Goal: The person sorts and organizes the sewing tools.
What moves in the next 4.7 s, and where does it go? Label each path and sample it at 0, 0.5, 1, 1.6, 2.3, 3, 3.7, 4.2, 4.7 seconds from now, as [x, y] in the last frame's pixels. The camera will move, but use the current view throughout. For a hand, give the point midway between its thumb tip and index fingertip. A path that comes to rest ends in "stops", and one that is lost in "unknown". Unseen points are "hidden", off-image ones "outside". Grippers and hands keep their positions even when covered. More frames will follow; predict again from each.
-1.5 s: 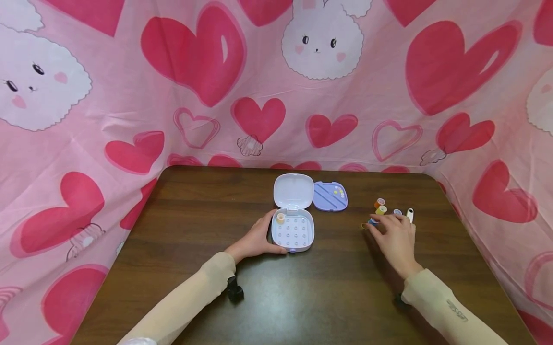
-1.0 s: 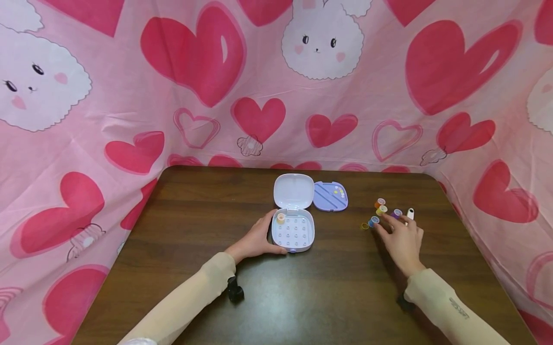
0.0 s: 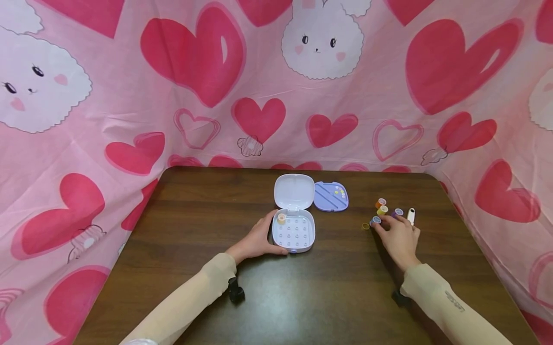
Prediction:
blue thread spool: [375, 221] [375, 221] [370, 220] [357, 219] [338, 218] [316, 219] [301, 217] [295, 219] [293, 219]
right hand: [380, 222] [379, 222] [375, 221] [361, 221] [341, 219] [318, 220] [303, 219] [295, 220] [293, 220]

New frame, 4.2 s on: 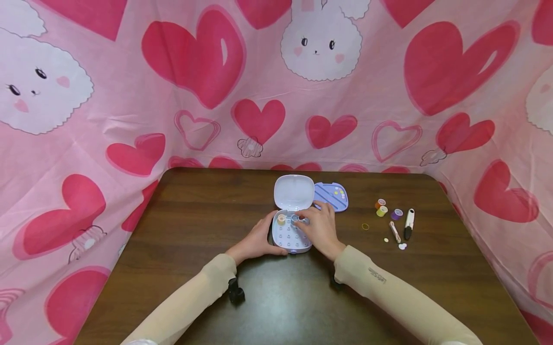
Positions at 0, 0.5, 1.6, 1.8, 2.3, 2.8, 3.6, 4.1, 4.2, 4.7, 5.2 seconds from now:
right hand: [295, 221] [293, 220] [289, 221] [289, 221] [290, 222] [299, 221] [329, 220] [353, 220] [357, 220] [379, 222] [397, 221]

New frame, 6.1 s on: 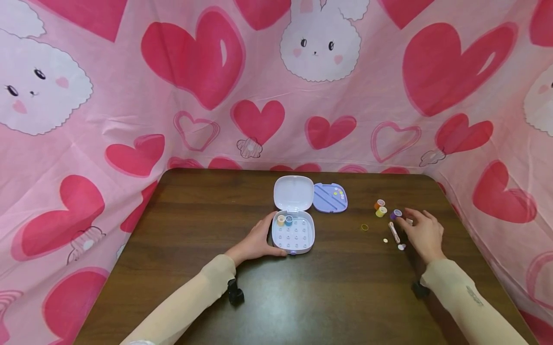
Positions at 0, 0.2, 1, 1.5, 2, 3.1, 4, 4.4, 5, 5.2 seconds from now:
purple thread spool: [396, 216] [395, 215] [396, 215] [398, 217] [399, 218] [377, 220] [350, 218] [343, 218] [333, 217] [330, 217]
right hand: [405, 215] [403, 216] [400, 216] [403, 217] [404, 220] [382, 221] [354, 219] [346, 219] [336, 218] [331, 219]

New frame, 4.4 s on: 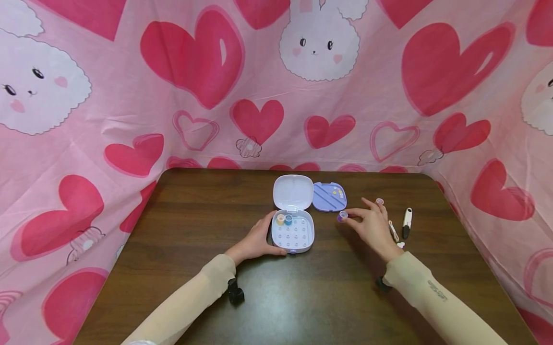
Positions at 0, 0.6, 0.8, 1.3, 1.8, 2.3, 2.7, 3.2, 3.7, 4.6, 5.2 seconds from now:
purple thread spool: [342, 217] [332, 216] [329, 216] [317, 215] [305, 218] [298, 219] stops
right hand: [345, 218] [335, 217] [331, 218] [318, 217] [306, 220] [299, 221] stops

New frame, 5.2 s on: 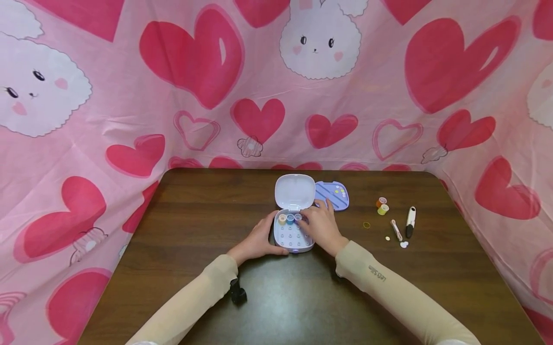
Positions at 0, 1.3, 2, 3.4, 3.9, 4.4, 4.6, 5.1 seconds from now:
right hand: [298, 220] [341, 219] [380, 214] [387, 210] [388, 210] [390, 212] [390, 212] [385, 213]

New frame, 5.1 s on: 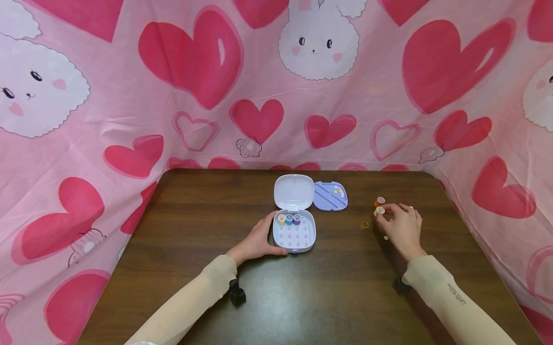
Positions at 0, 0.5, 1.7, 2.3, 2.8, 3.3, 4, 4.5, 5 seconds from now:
yellow thread spool: [378, 212] [365, 211] [332, 211] [318, 212] [309, 215] [306, 219] stops
right hand: [383, 213] [370, 212] [336, 212] [320, 213] [311, 216] [307, 220] stops

